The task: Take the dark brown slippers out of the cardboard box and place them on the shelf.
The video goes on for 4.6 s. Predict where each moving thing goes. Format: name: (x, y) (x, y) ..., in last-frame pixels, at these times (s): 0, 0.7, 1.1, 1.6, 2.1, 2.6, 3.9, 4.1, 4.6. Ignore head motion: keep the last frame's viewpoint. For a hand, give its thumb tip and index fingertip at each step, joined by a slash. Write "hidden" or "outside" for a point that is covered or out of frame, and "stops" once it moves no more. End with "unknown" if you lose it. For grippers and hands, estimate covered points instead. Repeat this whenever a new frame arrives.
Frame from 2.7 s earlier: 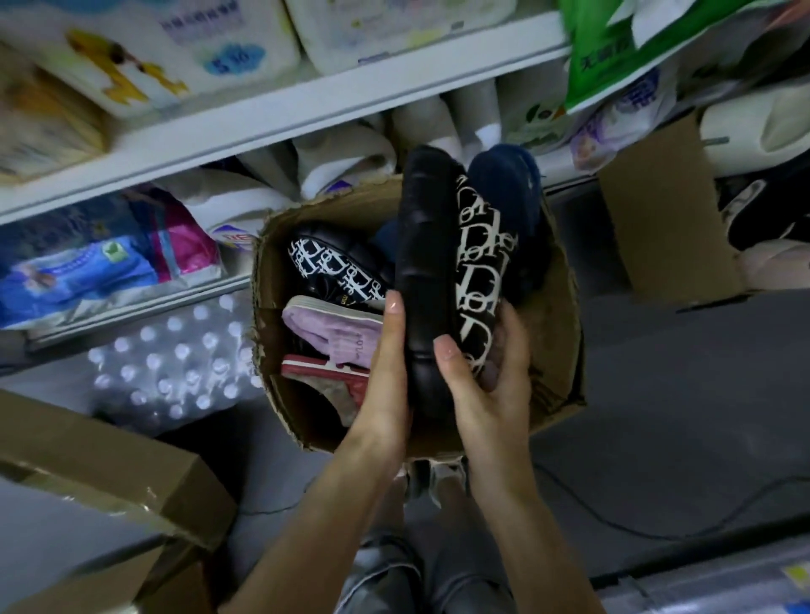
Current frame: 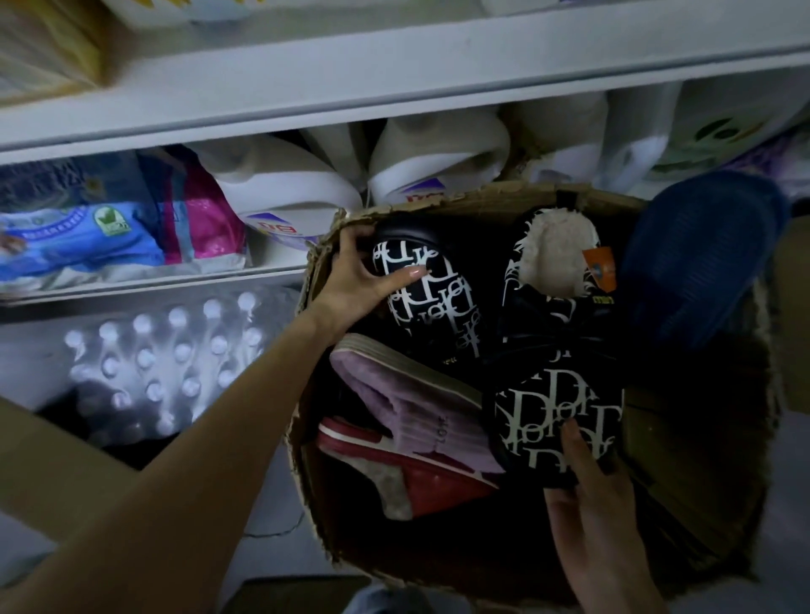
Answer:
black slipper with white lettering and bow: (557, 348) (626, 400) hidden hidden hidden hidden hidden hidden hidden
black slipper with white lettering and bow: (428, 291) (452, 363) hidden hidden hidden hidden hidden hidden hidden
left hand: (419, 269)/(376, 233) (466, 349)/(415, 301) unknown
right hand: (592, 428)/(567, 420) (673, 476)/(620, 439) unknown

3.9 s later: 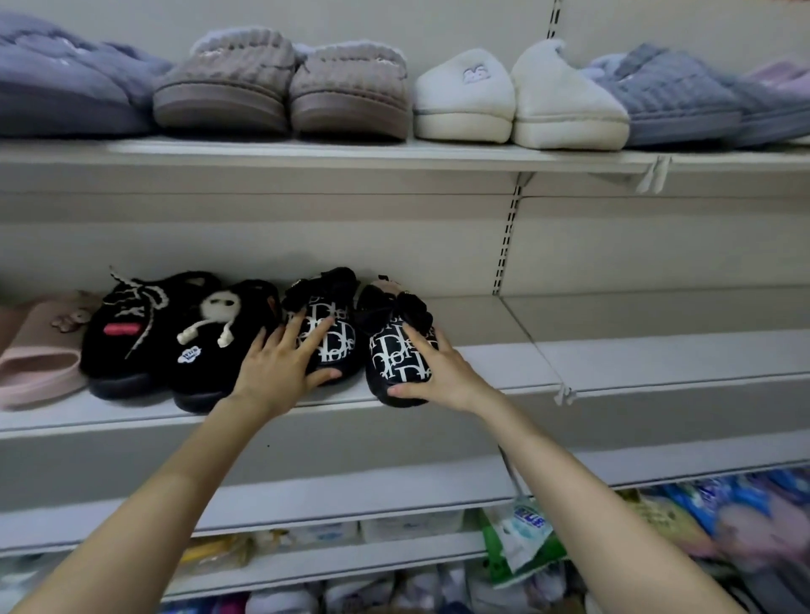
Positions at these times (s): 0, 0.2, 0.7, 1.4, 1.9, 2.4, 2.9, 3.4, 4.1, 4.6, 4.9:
left hand: (342, 362)/(323, 332) (340, 361)/(322, 333) (335, 389)/(328, 329) outside/(280, 613) outside outside outside outside outside outside outside
right hand: (388, 392)/(403, 320) (389, 393)/(403, 322) (394, 405)/(414, 338) outside/(399, 569) outside outside outside outside outside outside outside

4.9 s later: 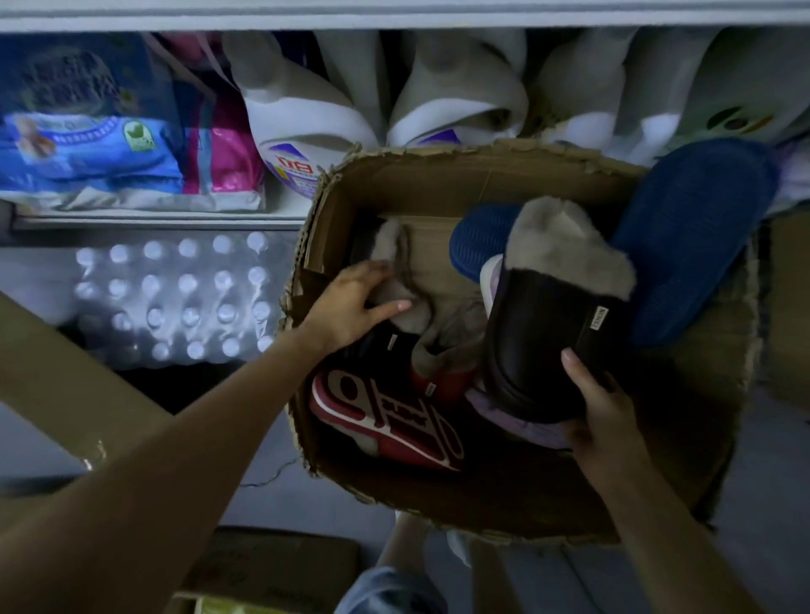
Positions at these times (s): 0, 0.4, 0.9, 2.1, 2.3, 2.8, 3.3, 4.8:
dark brown fur-lined slipper: (557, 310) (550, 308) (598, 325) hidden hidden hidden hidden hidden
dark brown fur-lined slipper: (383, 304) (383, 299) (371, 261) hidden hidden hidden hidden hidden
left hand: (414, 303)/(396, 275) (413, 319)/(400, 293) (367, 305)/(401, 285) unknown
right hand: (558, 351)/(568, 338) (567, 350)/(578, 339) (608, 402)/(610, 358) unknown

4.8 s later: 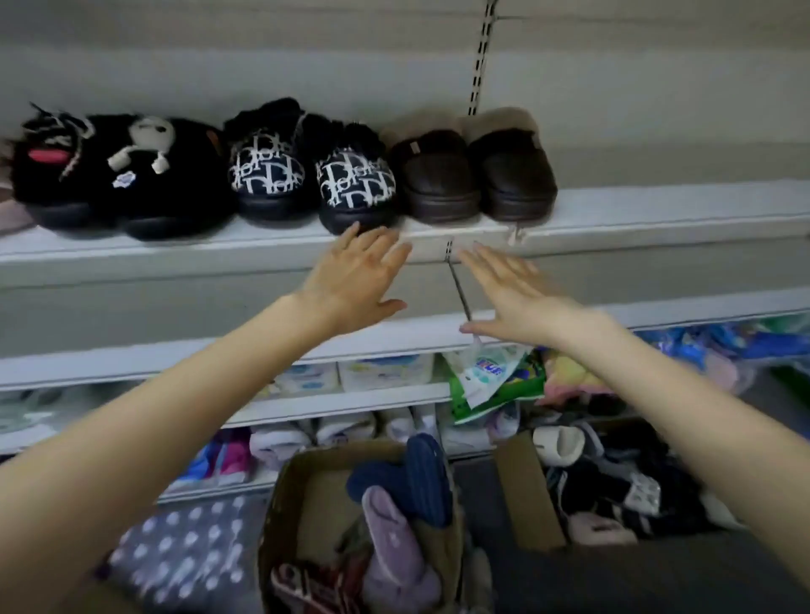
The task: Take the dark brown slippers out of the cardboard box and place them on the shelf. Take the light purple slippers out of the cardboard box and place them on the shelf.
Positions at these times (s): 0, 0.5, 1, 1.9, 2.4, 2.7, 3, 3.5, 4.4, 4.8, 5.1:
light purple slipper: (392, 534) (392, 534) (392, 534) (388, 538) (355, 531) (323, 523) (316, 533) (327, 529) (453, 423) (606, 285) (635, 192)
light purple slipper: (402, 589) (402, 589) (402, 589) (402, 589) (402, 589) (391, 570) (403, 580) (399, 554) (550, 461) (726, 318) (753, 207)
left hand: (407, 298)/(408, 234) (256, 500)/(255, 446) (268, 590)/(238, 562) (295, 568)/(260, 556) (347, 554)/(346, 552) (318, 545)/(313, 539) (310, 557)/(305, 546) (323, 557)/(319, 543) (439, 493)/(436, 450) (606, 354)/(575, 323) (650, 223)/(626, 220)
right hand: (460, 324)/(462, 243) (366, 511)/(376, 462) (375, 605)/(396, 579) (382, 557)/(402, 554) (352, 548)/(364, 551) (390, 566)/(400, 547) (409, 574)/(430, 557) (407, 543)/(419, 545) (574, 519)/(569, 485) (756, 376)/(711, 340) outside/(731, 242)

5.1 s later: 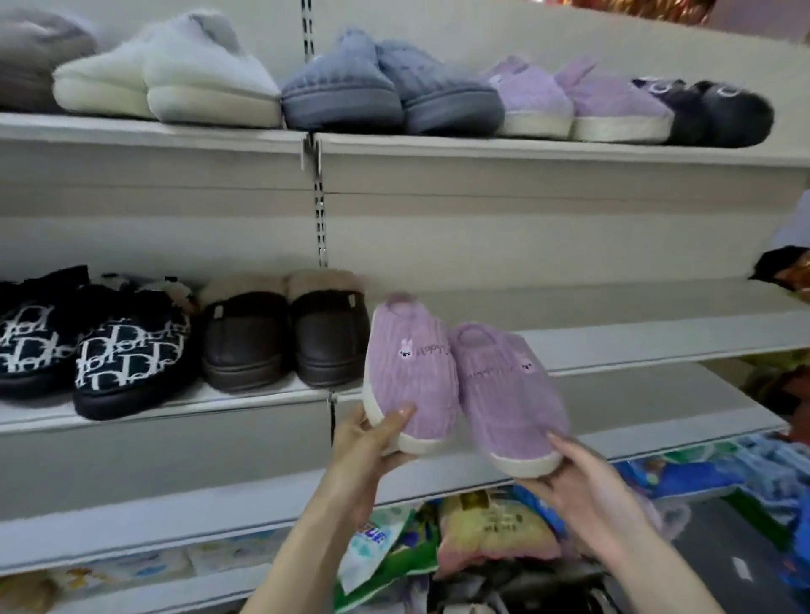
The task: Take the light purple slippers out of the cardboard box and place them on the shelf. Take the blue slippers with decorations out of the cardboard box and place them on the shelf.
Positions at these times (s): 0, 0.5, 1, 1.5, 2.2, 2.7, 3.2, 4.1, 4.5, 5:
light purple slipper: (410, 373) (419, 330) (407, 330) (402, 319) (390, 325) (390, 325) hidden hidden hidden hidden
light purple slipper: (509, 399) (487, 332) (466, 331) (452, 314) (445, 322) (445, 322) hidden hidden hidden hidden
left hand: (416, 413)/(406, 403) (423, 333)/(412, 355) (419, 371)/(404, 340) (413, 353)/(408, 312) (234, 410)/(245, 346) outside outside outside outside outside
right hand: (541, 444)/(517, 425) (492, 358)/(501, 344) (475, 380)/(471, 334) (469, 359)/(457, 322) (285, 460)/(279, 364) outside/(58, 602) outside outside outside outside

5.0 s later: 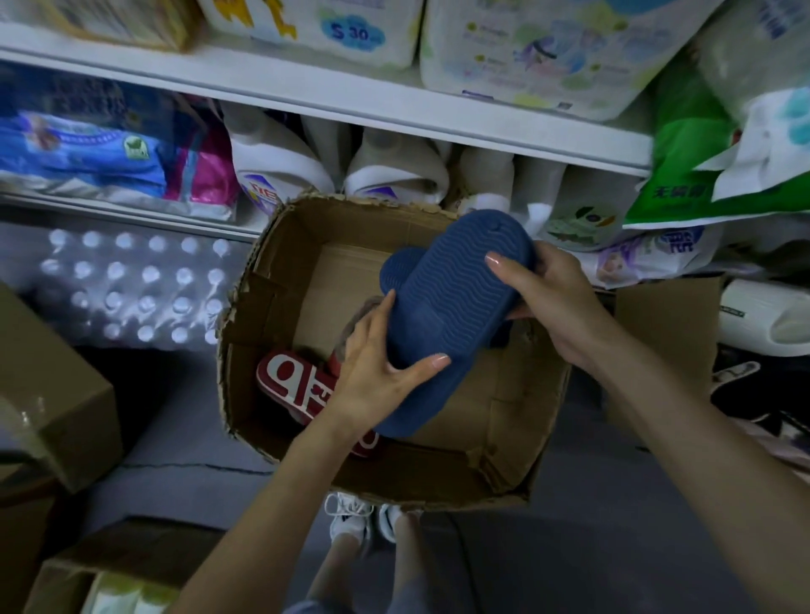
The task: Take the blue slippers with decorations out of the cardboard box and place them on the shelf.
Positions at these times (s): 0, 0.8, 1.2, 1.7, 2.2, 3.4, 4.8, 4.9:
blue slipper with orange decorations and red tag: (449, 317) (399, 319) (385, 340) (330, 325) (307, 334) (276, 361) hidden hidden
blue slipper with orange decorations: (401, 270) (401, 270) (401, 270) (401, 270) (436, 294) (381, 363) hidden hidden
left hand: (449, 359)/(395, 287) (387, 300)/(397, 291) (338, 306)/(365, 314) (318, 341)/(318, 333) (293, 348)/(296, 335) (263, 378)/(263, 363) unknown
right hand: (487, 250)/(490, 236) (408, 275)/(409, 251) (392, 386)/(391, 358) (368, 335)/(377, 320) (427, 270)/(451, 263) (414, 335)/(425, 353) unknown

